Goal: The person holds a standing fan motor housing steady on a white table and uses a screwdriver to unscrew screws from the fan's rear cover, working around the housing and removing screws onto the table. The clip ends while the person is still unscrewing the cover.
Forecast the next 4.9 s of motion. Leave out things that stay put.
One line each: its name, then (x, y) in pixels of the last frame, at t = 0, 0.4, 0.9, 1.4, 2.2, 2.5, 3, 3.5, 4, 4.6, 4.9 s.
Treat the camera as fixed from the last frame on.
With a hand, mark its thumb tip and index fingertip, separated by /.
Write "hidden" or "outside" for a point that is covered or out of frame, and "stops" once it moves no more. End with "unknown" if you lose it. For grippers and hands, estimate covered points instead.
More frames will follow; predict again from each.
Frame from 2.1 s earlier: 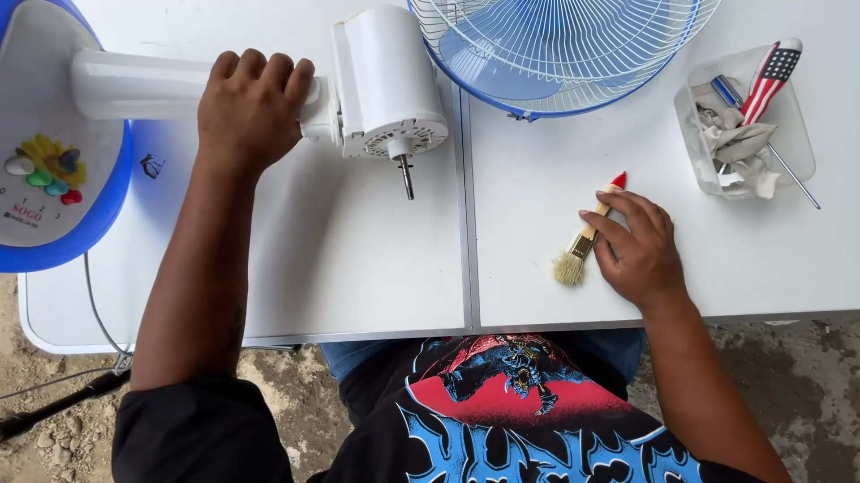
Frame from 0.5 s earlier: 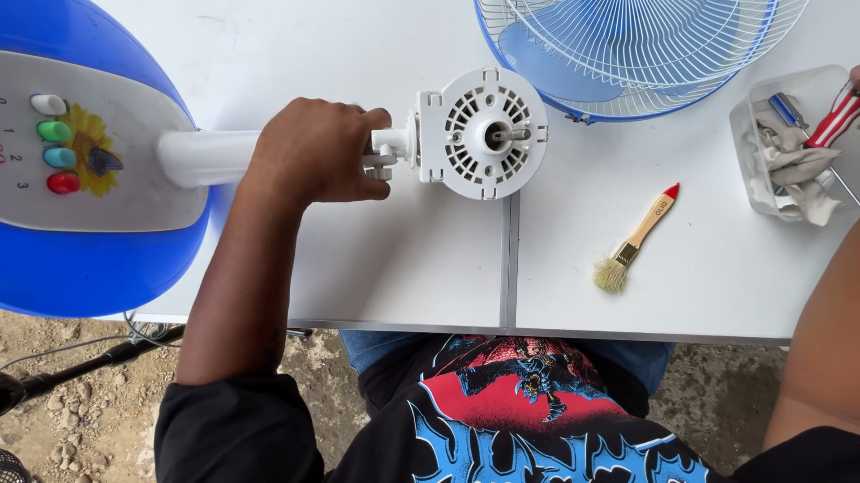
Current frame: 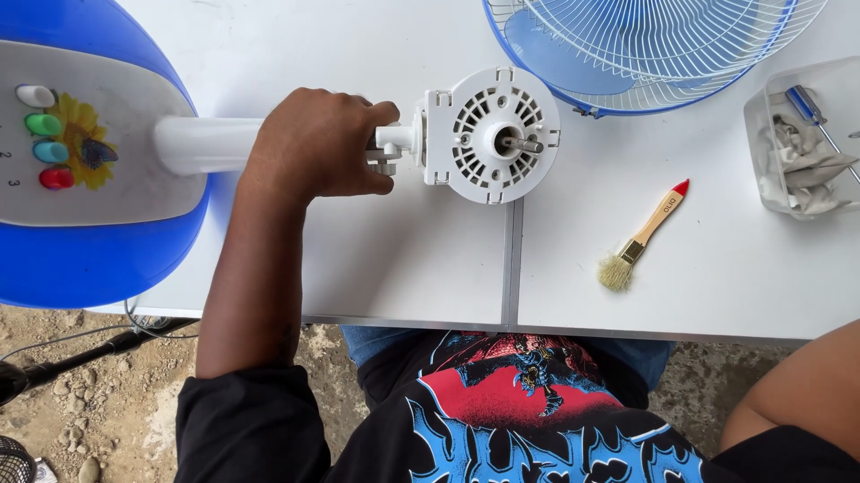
white fan body with blue base: (226, 145) (254, 153) (251, 136) stops
stars-and-stripes screwdriver: hidden hidden (780, 163) (692, 138) (708, 107) (726, 84) (687, 144) (644, 141) (646, 112) (640, 122) (666, 114)
left hand: (375, 184)/(383, 137) (396, 186)/(392, 155) (396, 172)/(395, 139) stops

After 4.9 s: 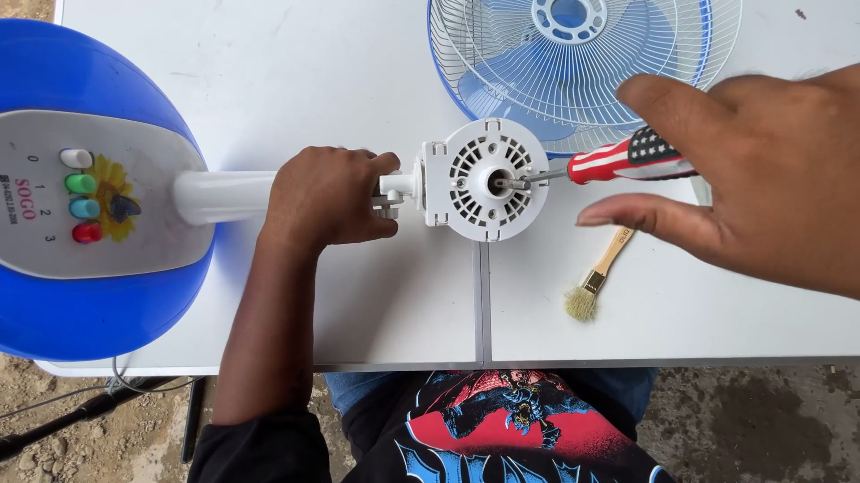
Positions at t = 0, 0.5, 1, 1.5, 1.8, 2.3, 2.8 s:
stars-and-stripes screwdriver: (611, 162) (602, 169) (614, 165) (590, 180) (660, 155) (615, 165) (614, 165)
right hand: (589, 226)/(628, 100) (609, 200)/(595, 107) (592, 189)/(618, 48) (641, 193)/(565, 120) (625, 191)/(570, 123) (597, 175)/(607, 122) (616, 167)/(635, 110)

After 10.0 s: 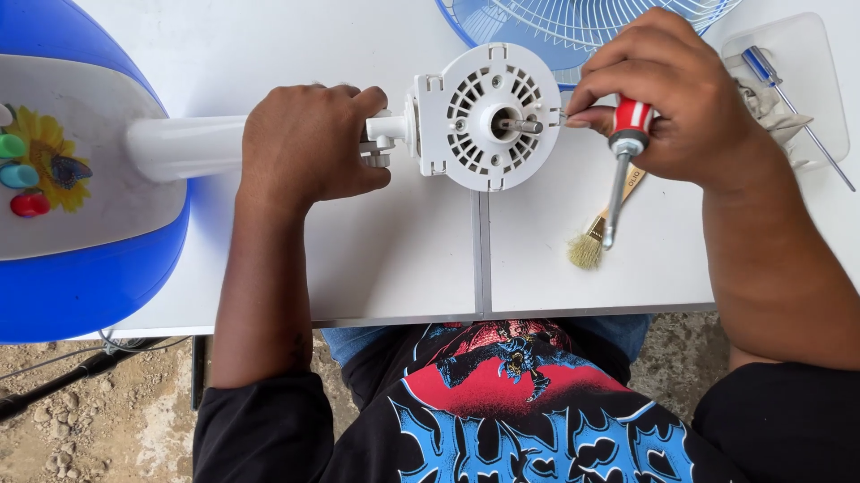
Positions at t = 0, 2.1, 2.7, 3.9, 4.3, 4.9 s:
stars-and-stripes screwdriver: (629, 131) outside (711, 228) (659, 113) (618, 144) (643, 115)
gray cloth rag: (777, 121) (805, 95) (664, 143) stops
right hand: (563, 114)/(576, 105) (807, 92)/(817, 98) (752, 232)/(778, 177) (667, 91)/(736, 82) (586, 191)/(650, 82) (667, 135)/(762, 45)

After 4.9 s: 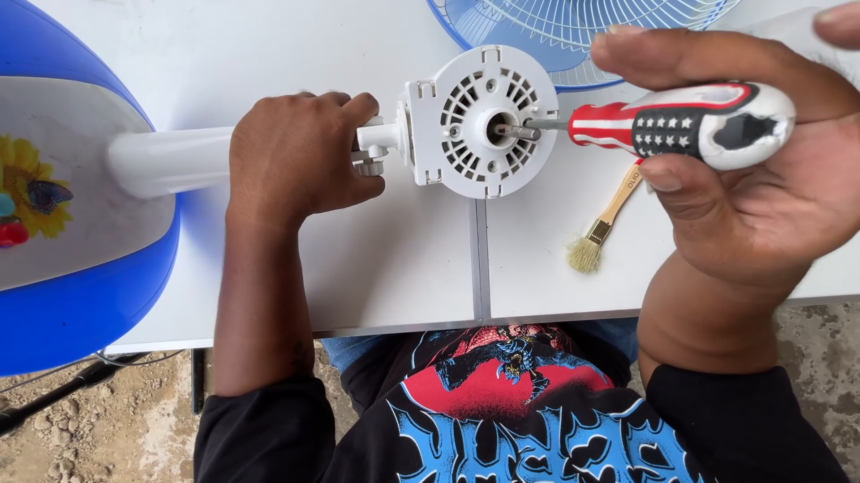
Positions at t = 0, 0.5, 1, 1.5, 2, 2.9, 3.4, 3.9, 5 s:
stars-and-stripes screwdriver: (642, 126) (661, 91) (644, 83) (660, 88) (669, 69) (651, 73) (673, 83) hidden hidden
right hand: (667, 147)/(769, 53) (693, 110)/(754, 112) (751, 100)/(784, 33) (677, 88)/outside (716, 61)/outside (645, 104)/outside (707, 35)/(719, 5) unknown

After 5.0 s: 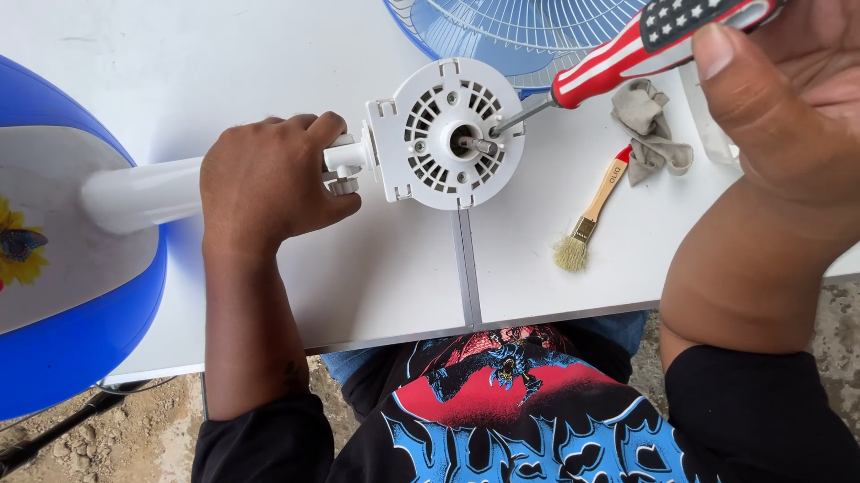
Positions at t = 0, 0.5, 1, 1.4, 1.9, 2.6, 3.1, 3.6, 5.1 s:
white fan body with blue base: (172, 189) (173, 189) (170, 191) (180, 191) (181, 191) (181, 190) (185, 177) (182, 173) (167, 178)
stars-and-stripes screwdriver: hidden (639, 83) (696, 112) (612, 173) (555, 199) hidden hidden (585, 130) (547, 187)

